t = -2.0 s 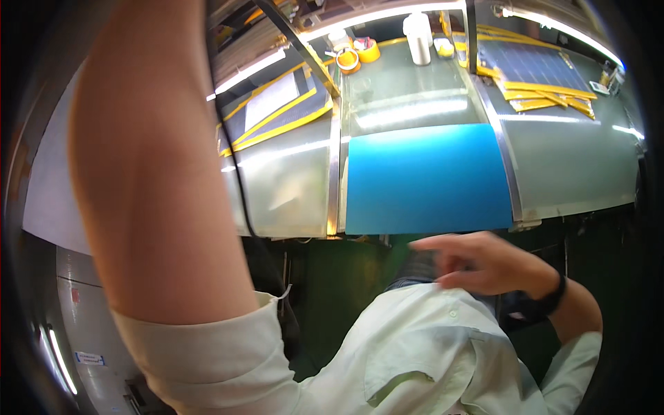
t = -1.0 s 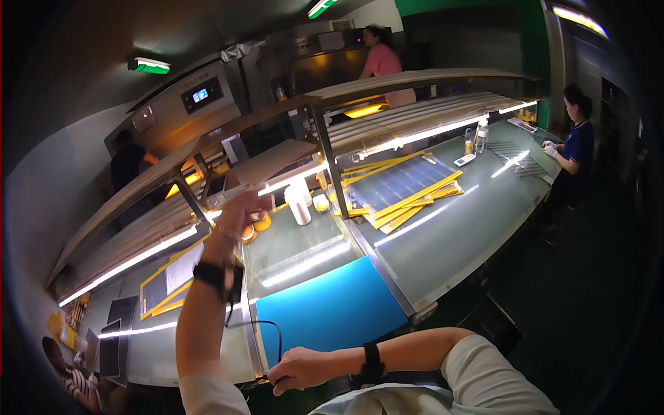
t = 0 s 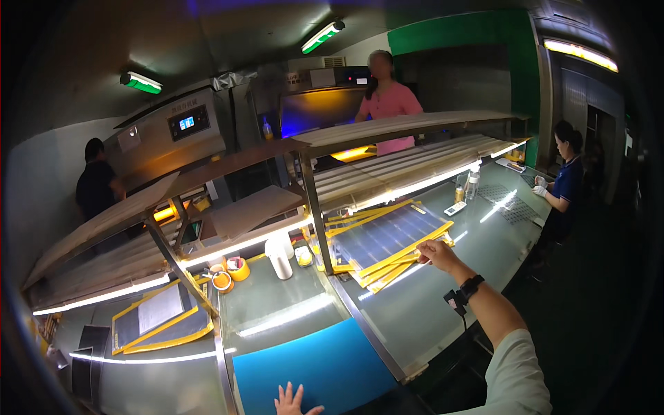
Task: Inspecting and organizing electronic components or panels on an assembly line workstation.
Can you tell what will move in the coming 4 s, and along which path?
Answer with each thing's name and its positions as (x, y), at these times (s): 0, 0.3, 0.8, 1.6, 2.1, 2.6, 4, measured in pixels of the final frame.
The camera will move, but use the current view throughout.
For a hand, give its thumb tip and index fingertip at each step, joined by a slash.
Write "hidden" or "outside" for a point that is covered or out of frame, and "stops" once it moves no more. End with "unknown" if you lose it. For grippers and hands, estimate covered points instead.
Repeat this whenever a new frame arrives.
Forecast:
blue metal sheet: hidden (381, 165) (359, 181) (423, 323) (419, 319) stops
clear film with black square grid: hidden (381, 165) (359, 181) (423, 323) (417, 320) (417, 312) (309, 373)
left hand: (321, 408)/(300, 385) outside/(305, 391) outside/(307, 398) (338, 411)/(323, 383) (406, 367)/(397, 347) (403, 351)/(393, 337) (244, 380)/(249, 380)
right hand: (420, 246)/(418, 250) (418, 220)/(414, 228) (363, 192)/(359, 203) (457, 361)/(456, 363) (420, 390)/(431, 375) (461, 332)/(462, 333) (402, 381)/(404, 382)

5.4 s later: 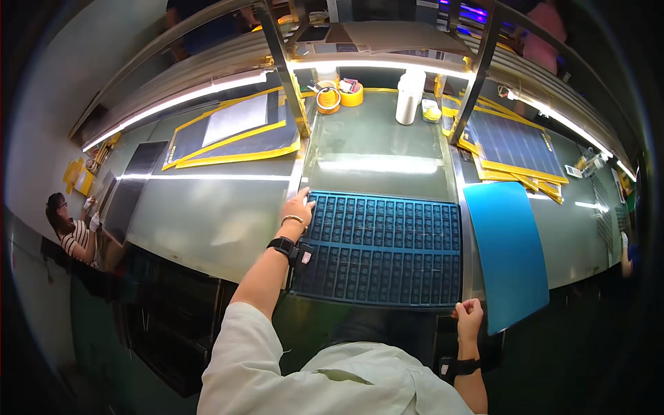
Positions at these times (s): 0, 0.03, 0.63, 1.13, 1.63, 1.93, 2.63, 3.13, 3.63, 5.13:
blue metal sheet: (378, 250) (378, 250) (378, 250) (378, 250) (378, 250) (378, 250) (381, 227) (372, 249) stops
blue metal sheet: (508, 251) (508, 251) (508, 251) (508, 251) (508, 251) (508, 251) (508, 251) (506, 250) (554, 262) (512, 254)
clear film with black square grid: (378, 250) (378, 249) (382, 247) (382, 247) (382, 247) (382, 247) (382, 228) hidden hidden hidden
left hand: (312, 201)/(305, 189) (312, 201)/(306, 188) (315, 205)/(308, 190) (316, 207)/(306, 189) (317, 217)/(299, 199) (311, 305)/(290, 279) (237, 238)/(255, 219) (375, 284)/(362, 244) (449, 271)/(453, 260) (418, 259)/(437, 261)
right hand: (458, 302)/(462, 305) (458, 303)/(462, 305) (450, 262)/(457, 240) (447, 225)/(457, 205) (438, 324)/(458, 296) (452, 320)/(463, 293) (503, 248)/(499, 251) (533, 303)/(538, 307) (550, 328)/(551, 321) (534, 330)/(531, 324)

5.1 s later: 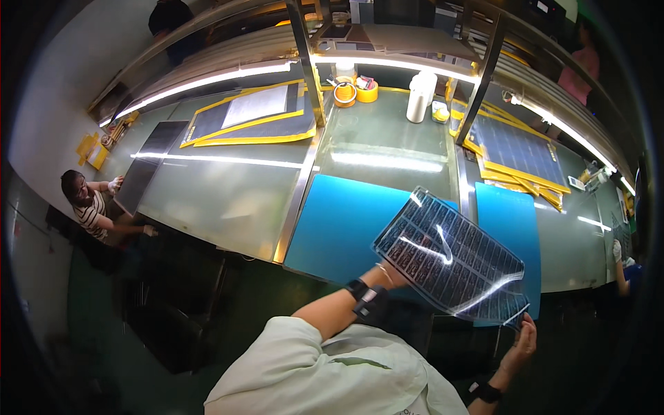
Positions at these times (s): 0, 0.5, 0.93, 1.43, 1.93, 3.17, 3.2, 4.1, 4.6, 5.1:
clear film with black strip pattern: (453, 259) (401, 247) (374, 237) (376, 238) (379, 241) stops
left hand: (415, 247)/(433, 251) (325, 234)/(324, 233) (305, 197)/(304, 200) (306, 201)/(305, 205) (321, 194)/(314, 203) (321, 195)/(322, 183) (320, 197)/(320, 185) (319, 201)/(308, 182) (319, 200)/(302, 182) (289, 293)/(275, 272)
right hand: (525, 328)/(523, 323) (464, 312)/(466, 307) (443, 300)/(447, 304) (444, 301)/(447, 304) (449, 303)/(455, 304) (447, 307)/(454, 303) (445, 307)/(455, 298) (440, 229)/(454, 208) (429, 324)/(448, 302) (449, 300)/(442, 309)

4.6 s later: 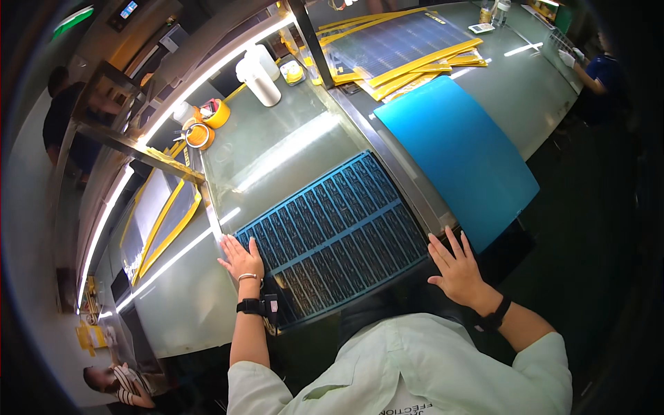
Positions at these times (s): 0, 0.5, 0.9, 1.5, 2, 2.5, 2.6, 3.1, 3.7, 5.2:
blue metal sheet: (330, 241) (330, 241) (327, 244) outside outside hidden hidden hidden hidden hidden
blue metal sheet: (462, 158) (462, 158) (462, 158) (462, 158) (462, 158) (457, 156) (451, 171) (513, 200) (507, 249) hidden
clear film with black strip pattern: (330, 241) (330, 241) (328, 242) outside outside hidden hidden hidden hidden hidden
left hand: (251, 242)/(227, 238) (290, 338)/(267, 329) (277, 317)/(285, 322) (253, 277)/(264, 254) (333, 294)/(311, 259) (328, 296)/(304, 261) unknown
right hand: (431, 279)/(433, 247) (436, 237)/(436, 249) (440, 236)/(432, 230) (545, 115)/(521, 81) outside (510, 177)/(520, 175) (504, 208)/(508, 210) (520, 278)/(511, 290) (488, 260)/(490, 264) (490, 267)/(487, 275)

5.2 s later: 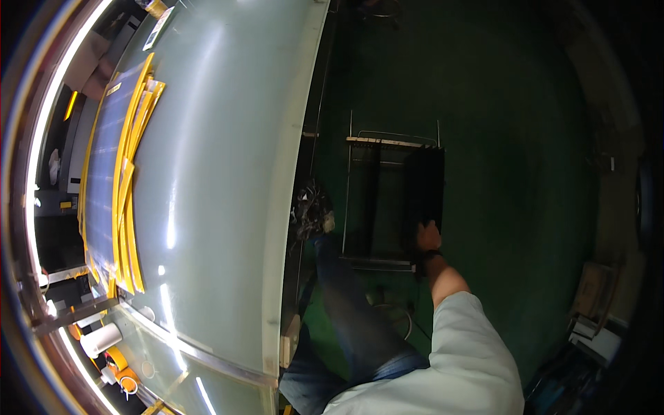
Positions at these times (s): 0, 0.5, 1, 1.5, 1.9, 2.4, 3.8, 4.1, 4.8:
blue metal sheet: (423, 192) (429, 199) (488, 236) outside outside (224, 386) outside stops
blue metal sheet: hidden hidden hidden hidden hidden hidden (228, 282) (233, 270) (200, 320)
left hand: (257, 414)/(266, 408) outside/(270, 412) outside outside/(277, 414) outside outside/(273, 402) (250, 392)/(230, 377) (288, 338)/(249, 318) (260, 333)/(224, 318)
right hand: (421, 221)/(425, 227) (428, 241)/(431, 245) (509, 279)/(514, 296) outside outside (82, 302)/(96, 282) (347, 300)/(358, 304) (359, 208)/(359, 211) (348, 335)/(315, 323)

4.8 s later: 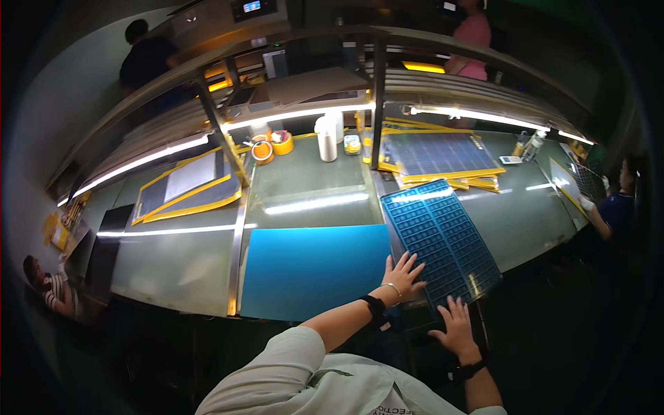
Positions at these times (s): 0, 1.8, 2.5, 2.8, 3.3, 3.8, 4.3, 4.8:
clear film with black square grid: (441, 244) (454, 228) (415, 258) (378, 264) (318, 276) (317, 274) (321, 276) (325, 275)
left hand: (425, 281)/(426, 258) (423, 284)/(423, 261) (350, 217)/(374, 231) (317, 251)/(320, 252) (252, 257)/(253, 259) (258, 247)/(250, 243) (258, 244)/(259, 231) (268, 244)/(257, 230)
right hand: (434, 330)/(443, 307) (486, 263)/(487, 262) (488, 311)/(489, 302) (451, 316)/(453, 308) (402, 313)/(408, 316) (403, 315)/(408, 316) (406, 316)/(410, 314) (390, 265)/(394, 242)

